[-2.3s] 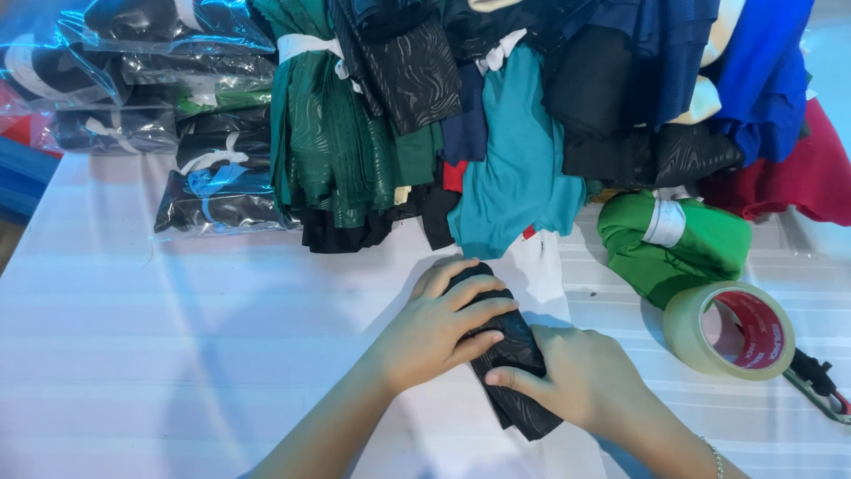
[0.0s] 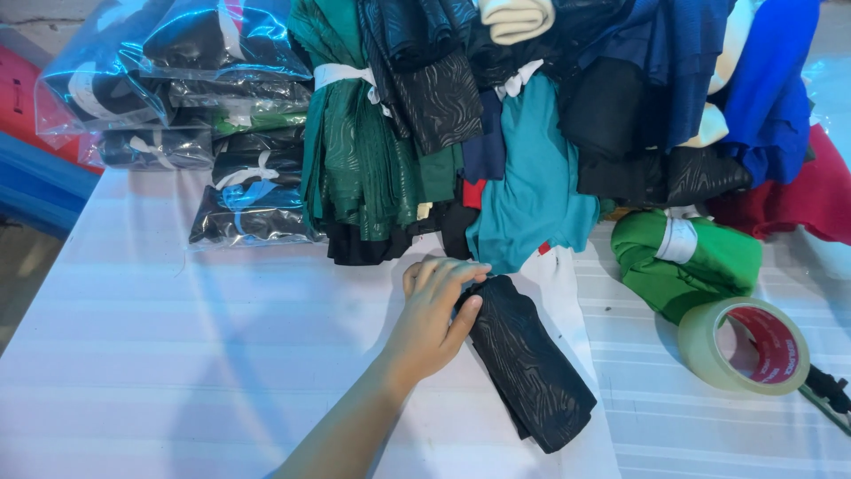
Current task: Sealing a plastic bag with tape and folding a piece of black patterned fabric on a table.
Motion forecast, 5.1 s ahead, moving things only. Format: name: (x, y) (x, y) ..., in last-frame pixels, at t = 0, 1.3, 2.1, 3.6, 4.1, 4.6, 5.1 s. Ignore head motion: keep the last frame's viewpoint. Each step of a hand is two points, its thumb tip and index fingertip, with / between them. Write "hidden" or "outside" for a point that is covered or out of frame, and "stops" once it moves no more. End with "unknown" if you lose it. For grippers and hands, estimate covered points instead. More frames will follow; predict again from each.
black patterned fabric: (528, 362) (527, 365) (501, 394) (488, 386) (488, 380) (487, 371) (484, 362)
left hand: (478, 295)/(490, 271) (512, 369)/(499, 264) (409, 262)/(457, 250) (429, 353)/(439, 301) (426, 330)/(437, 302) (402, 259)/(401, 260) (381, 246)/(393, 248)

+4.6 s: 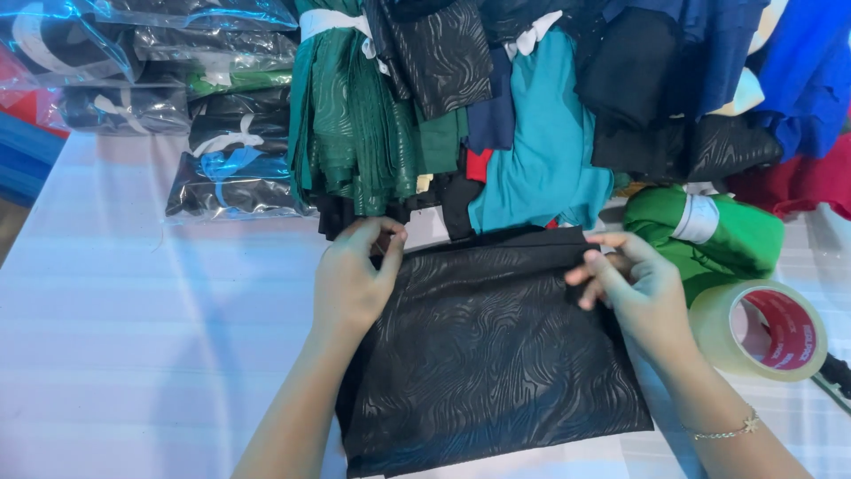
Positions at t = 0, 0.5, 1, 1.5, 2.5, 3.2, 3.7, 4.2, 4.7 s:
black patterned fabric: (492, 354) (490, 345) (486, 347) (489, 346) (502, 343) (515, 343) (515, 358) (576, 330) (578, 329)
left hand: (402, 235)/(401, 236) (379, 221)/(393, 223) (331, 217)/(357, 225) (394, 474)/(407, 431) (534, 373)/(583, 337) (453, 395)/(452, 357) (508, 339)/(526, 290) (445, 408)/(446, 355) (438, 431)/(438, 364)
right hand: (590, 257)/(588, 235) (627, 249)/(628, 211) (555, 305)/(541, 294) (540, 319)/(527, 301) (585, 311)/(580, 279) (616, 288)/(610, 268) (582, 307)/(589, 268) (805, 241)/(800, 236) (795, 326)/(832, 249)

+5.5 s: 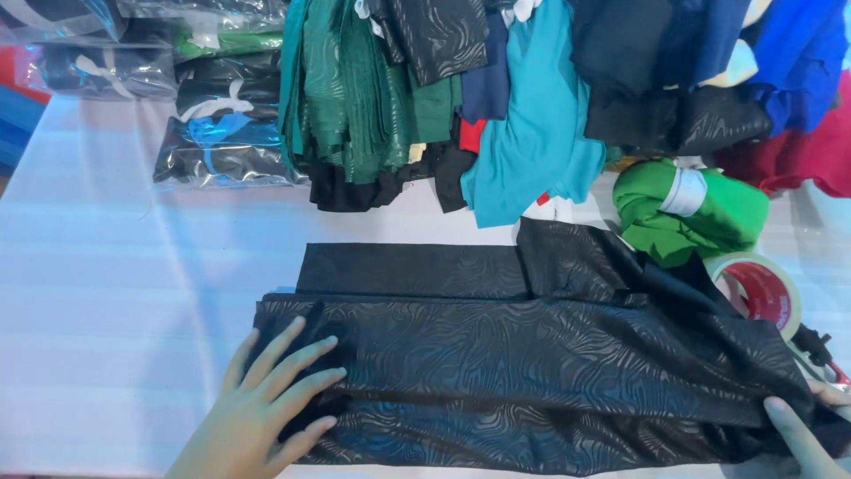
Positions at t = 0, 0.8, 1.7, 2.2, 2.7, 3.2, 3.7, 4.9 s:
black patterned fabric: (532, 357) (431, 349) (458, 352) (469, 350) (450, 348) (455, 351) stops
left hand: (334, 418)/(346, 373) (270, 390)/(264, 322) (404, 413)/(406, 340) (473, 441)/(489, 373) (551, 426)/(567, 385) (652, 389)/(669, 334) (590, 324)/(612, 291) (655, 353)/(669, 331)
right hand: (757, 405)/(805, 387) (645, 366)/(648, 312) (769, 396)/(791, 401) (739, 397)/(762, 403) (646, 394)/(684, 351) (672, 384)/(664, 366) (645, 399)/(656, 374) (739, 349)/(727, 345)

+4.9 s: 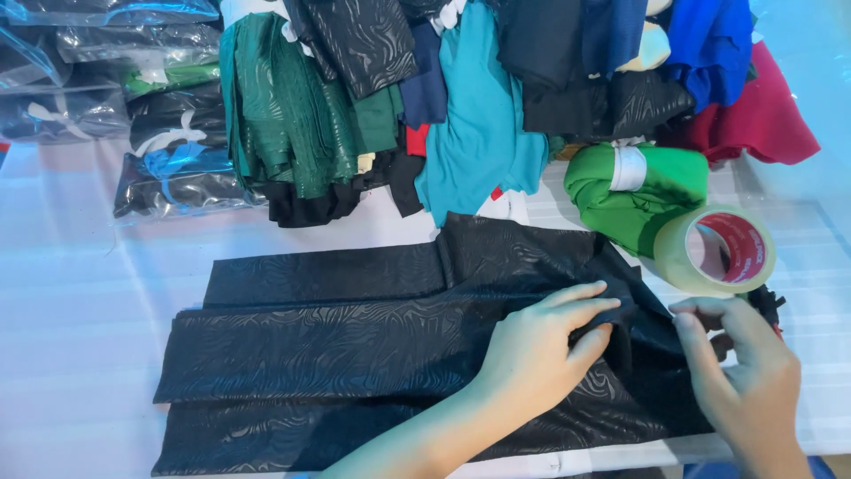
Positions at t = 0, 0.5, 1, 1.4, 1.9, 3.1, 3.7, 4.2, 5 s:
black patterned fabric: (425, 346) (427, 347) (434, 346) (442, 350) (433, 349) (437, 346) (439, 346) (439, 348) (436, 374)
left hand: (604, 328)/(618, 306) (608, 329)/(622, 293) (536, 389)/(579, 341) (378, 411)/(378, 351) (293, 368)/(266, 314) (238, 294)/(236, 281) (245, 299)/(246, 289) (247, 300)/(254, 290) (274, 380)/(297, 345)
right hand: (690, 316)/(680, 314) (697, 326)/(687, 295) (712, 329)/(706, 323) (701, 392)/(684, 355) (610, 355)/(610, 291) (610, 246)/(606, 225) (598, 263)/(593, 249) (582, 269)/(585, 251) (619, 332)/(606, 297)

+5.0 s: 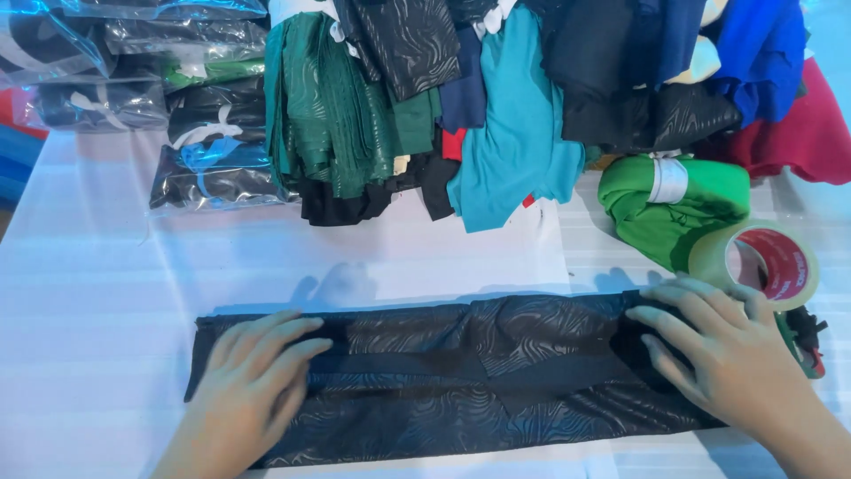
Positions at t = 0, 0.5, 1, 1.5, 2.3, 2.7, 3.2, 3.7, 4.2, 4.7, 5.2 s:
left hand: (303, 377)/(328, 343) (288, 321)/(290, 311) (291, 317)/(288, 274) (481, 389)/(502, 329) (509, 357)/(507, 351) (517, 367)/(524, 333) (525, 387)/(536, 337) (527, 440)/(534, 362) (525, 440)/(534, 361) (538, 414)/(541, 338) (520, 401)/(519, 337)
right hand: (651, 346)/(638, 310) (622, 323)/(616, 291) (592, 322)/(593, 281) (611, 324)/(615, 313) (726, 340)/(734, 323) (682, 308)/(655, 273) (715, 356)/(729, 335) (701, 386)/(702, 355) (679, 401)/(679, 332) (707, 325)/(720, 316) (693, 336)/(730, 319)

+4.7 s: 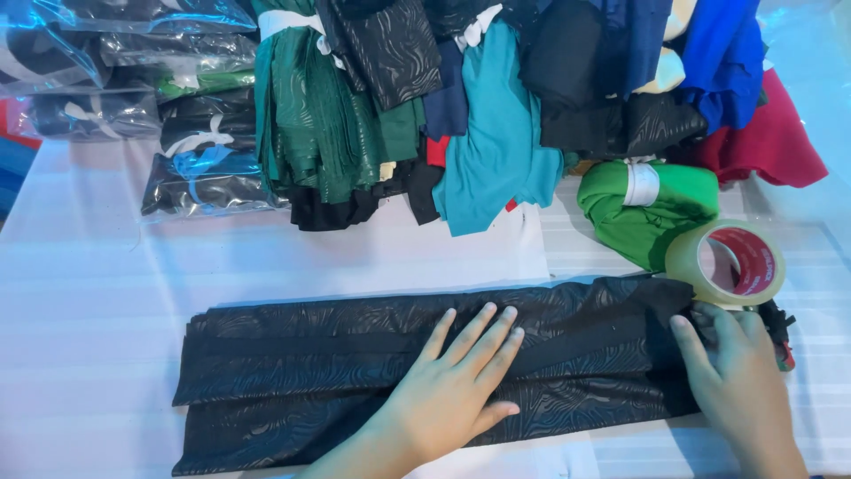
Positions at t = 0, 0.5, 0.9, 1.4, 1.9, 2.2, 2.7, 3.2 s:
left hand: (519, 409)/(522, 336) (502, 397)/(501, 336) (499, 386)/(487, 327) (498, 393)/(488, 329) (497, 396)/(486, 327) stops
right hand: (681, 321)/(694, 312) (669, 332)/(704, 315) (672, 308)/(699, 304) (631, 282)/(683, 291) (638, 285)/(674, 290) (642, 301)/(669, 296) (652, 296)/(662, 279) (642, 316)/(649, 292)

